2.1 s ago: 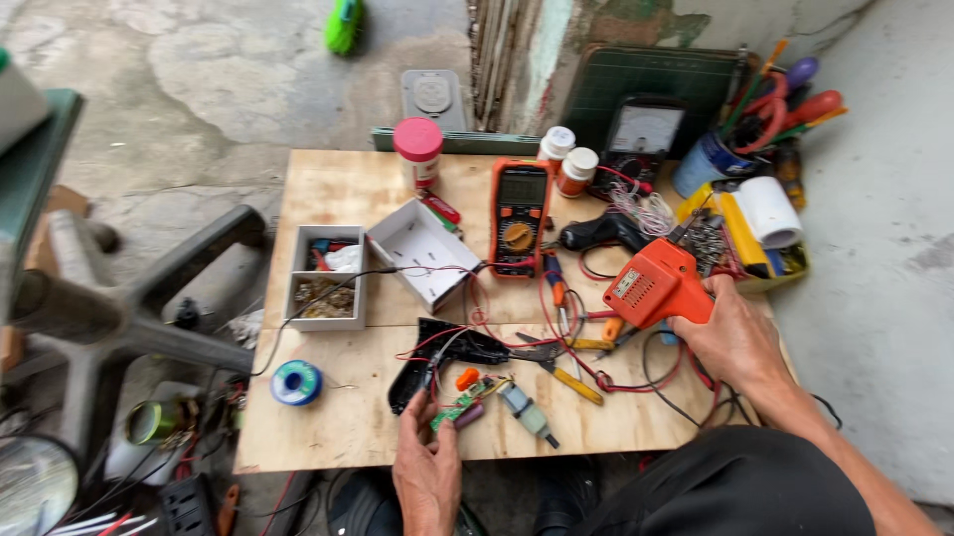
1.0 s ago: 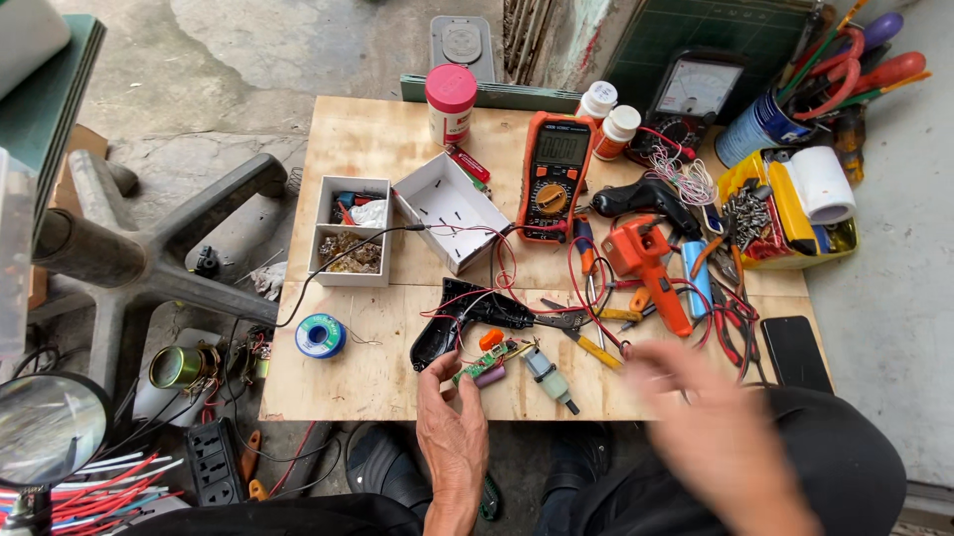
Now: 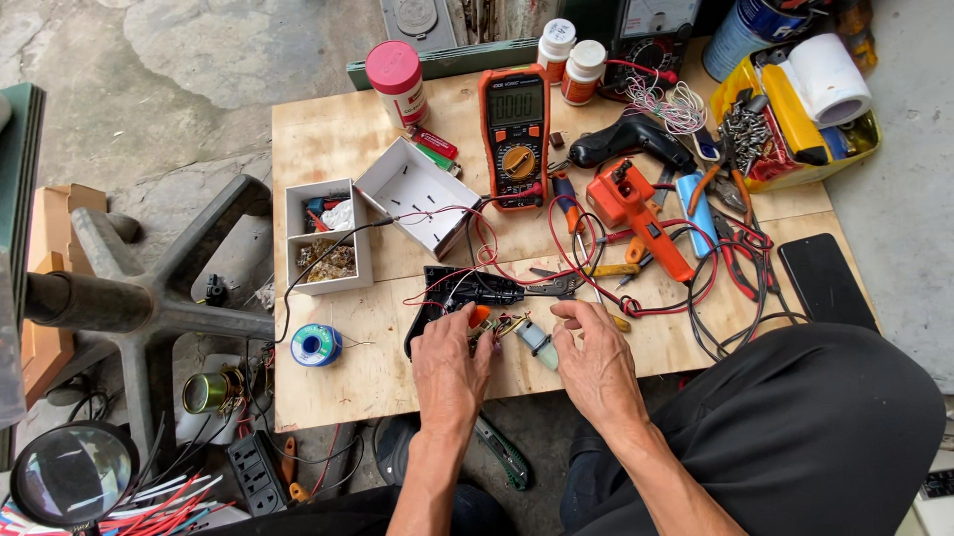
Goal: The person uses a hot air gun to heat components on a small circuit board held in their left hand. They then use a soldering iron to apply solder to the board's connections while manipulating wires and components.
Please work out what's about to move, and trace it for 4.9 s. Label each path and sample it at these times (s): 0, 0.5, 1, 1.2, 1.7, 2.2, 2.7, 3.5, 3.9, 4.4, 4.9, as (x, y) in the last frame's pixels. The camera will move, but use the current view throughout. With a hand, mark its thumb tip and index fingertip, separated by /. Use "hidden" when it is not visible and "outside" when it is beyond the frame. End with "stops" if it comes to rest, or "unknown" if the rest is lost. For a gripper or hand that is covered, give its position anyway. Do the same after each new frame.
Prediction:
right hand: (560, 330)/(553, 313) (579, 349)/(569, 329) (611, 356)/(598, 333) (614, 354)/(601, 331) (611, 356)/(598, 331) (514, 309)/(490, 300) (502, 322)/(483, 312) (496, 321)/(496, 309) stops

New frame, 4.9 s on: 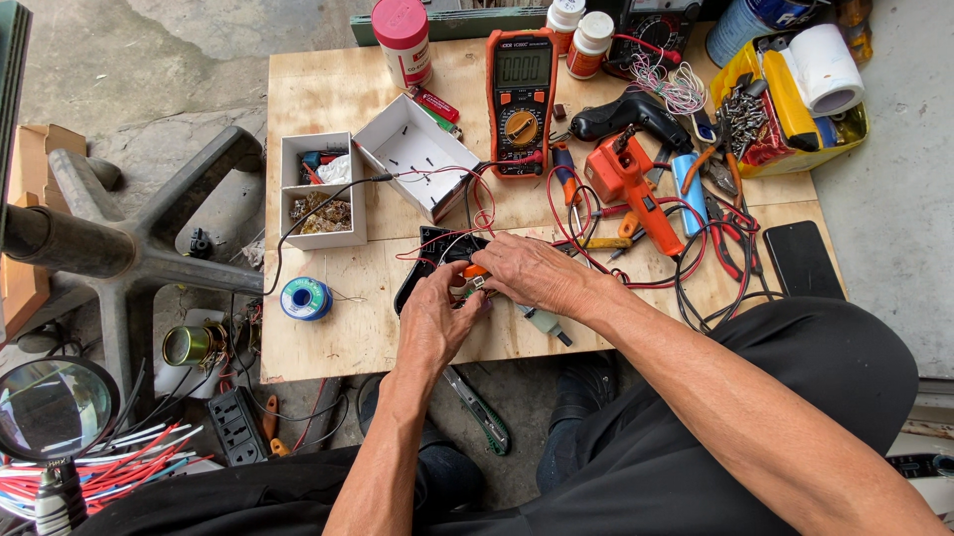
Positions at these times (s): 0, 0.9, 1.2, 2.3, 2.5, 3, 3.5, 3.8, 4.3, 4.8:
left hand: (480, 295)/(467, 265) (481, 302)/(463, 266) (477, 293)/(465, 264) (476, 295)/(466, 269) (475, 295)/(465, 272) (476, 296)/(461, 278) stops

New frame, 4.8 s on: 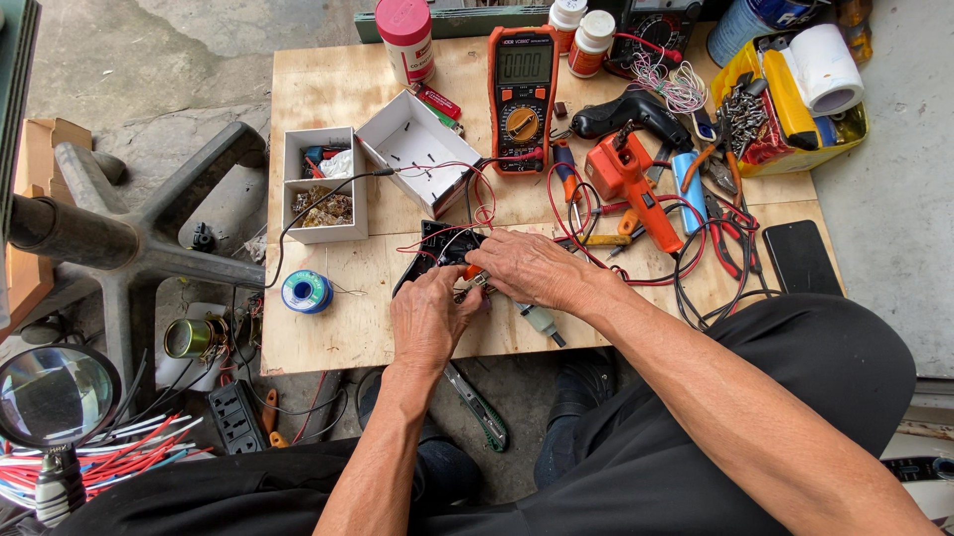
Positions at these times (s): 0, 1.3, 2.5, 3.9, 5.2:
right hand: (493, 282)/(479, 266) (587, 319)/(581, 312) (557, 360)/(565, 340) (555, 347)/(561, 343) (555, 349)/(561, 344)

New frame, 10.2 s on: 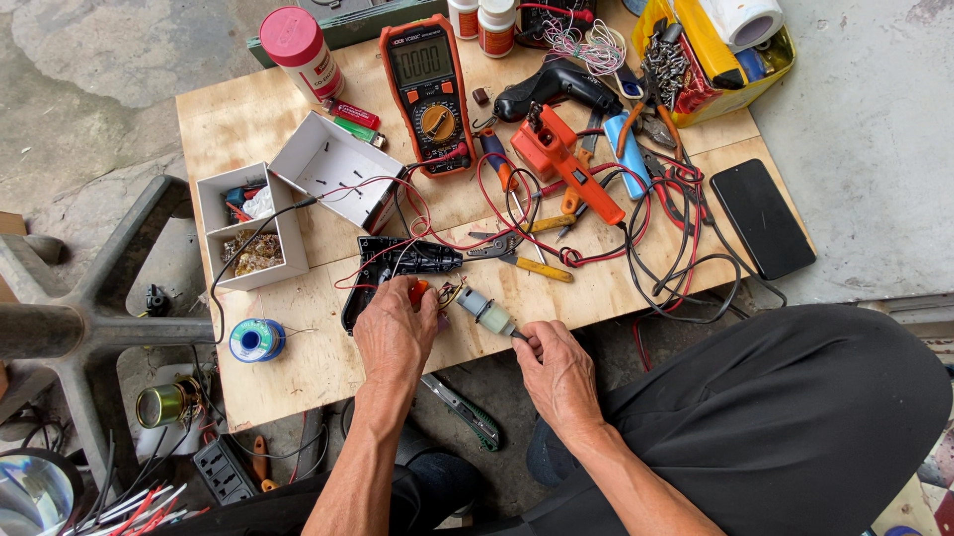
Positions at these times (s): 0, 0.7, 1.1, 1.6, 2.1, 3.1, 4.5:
left hand: (430, 292)/(415, 284) (417, 299)/(416, 276) (411, 310)/(413, 278) (420, 312)/(421, 281) (416, 306)/(424, 279) (415, 308)/(411, 279) (433, 317)/(414, 281)

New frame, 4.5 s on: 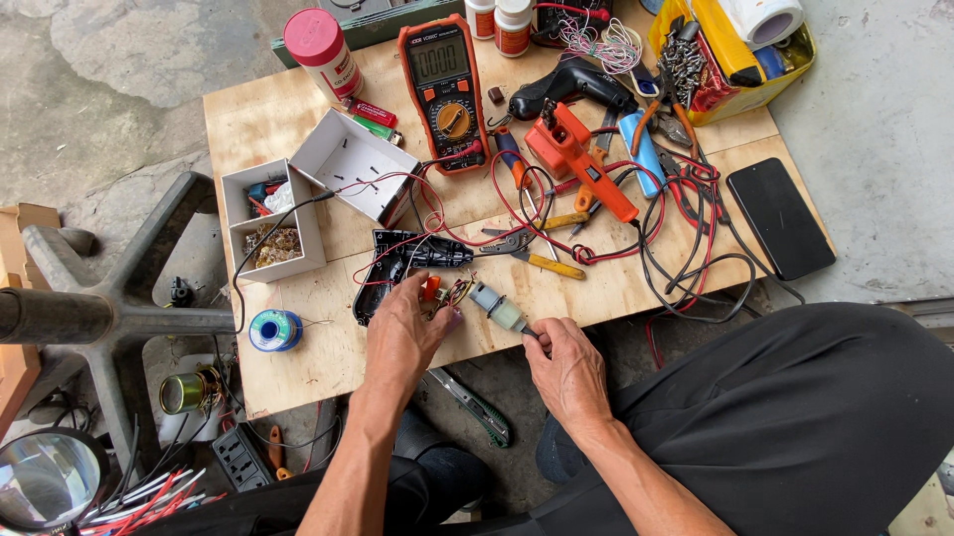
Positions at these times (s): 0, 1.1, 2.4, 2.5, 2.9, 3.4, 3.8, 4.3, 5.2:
small motor with pale gearbox and dark shaft: (501, 310) (500, 309) (502, 311) (502, 311) (476, 302) (502, 326) (502, 326) (502, 326) (498, 309)
left hand: (445, 310)/(428, 275) (438, 300)/(423, 278) (442, 298)/(426, 274) (444, 298)/(427, 274) (439, 315)/(408, 288) (439, 316)/(428, 303) (425, 300)/(430, 311) (436, 302)/(430, 286) (432, 297)/(425, 296)
right hand: (524, 341)/(534, 341) (523, 341)/(533, 342) (521, 341)/(532, 340) (521, 342)/(531, 341) (484, 307)/(479, 301) (431, 291)/(427, 293) (445, 287)/(443, 289) (450, 291)/(456, 287) (522, 353)/(532, 333)

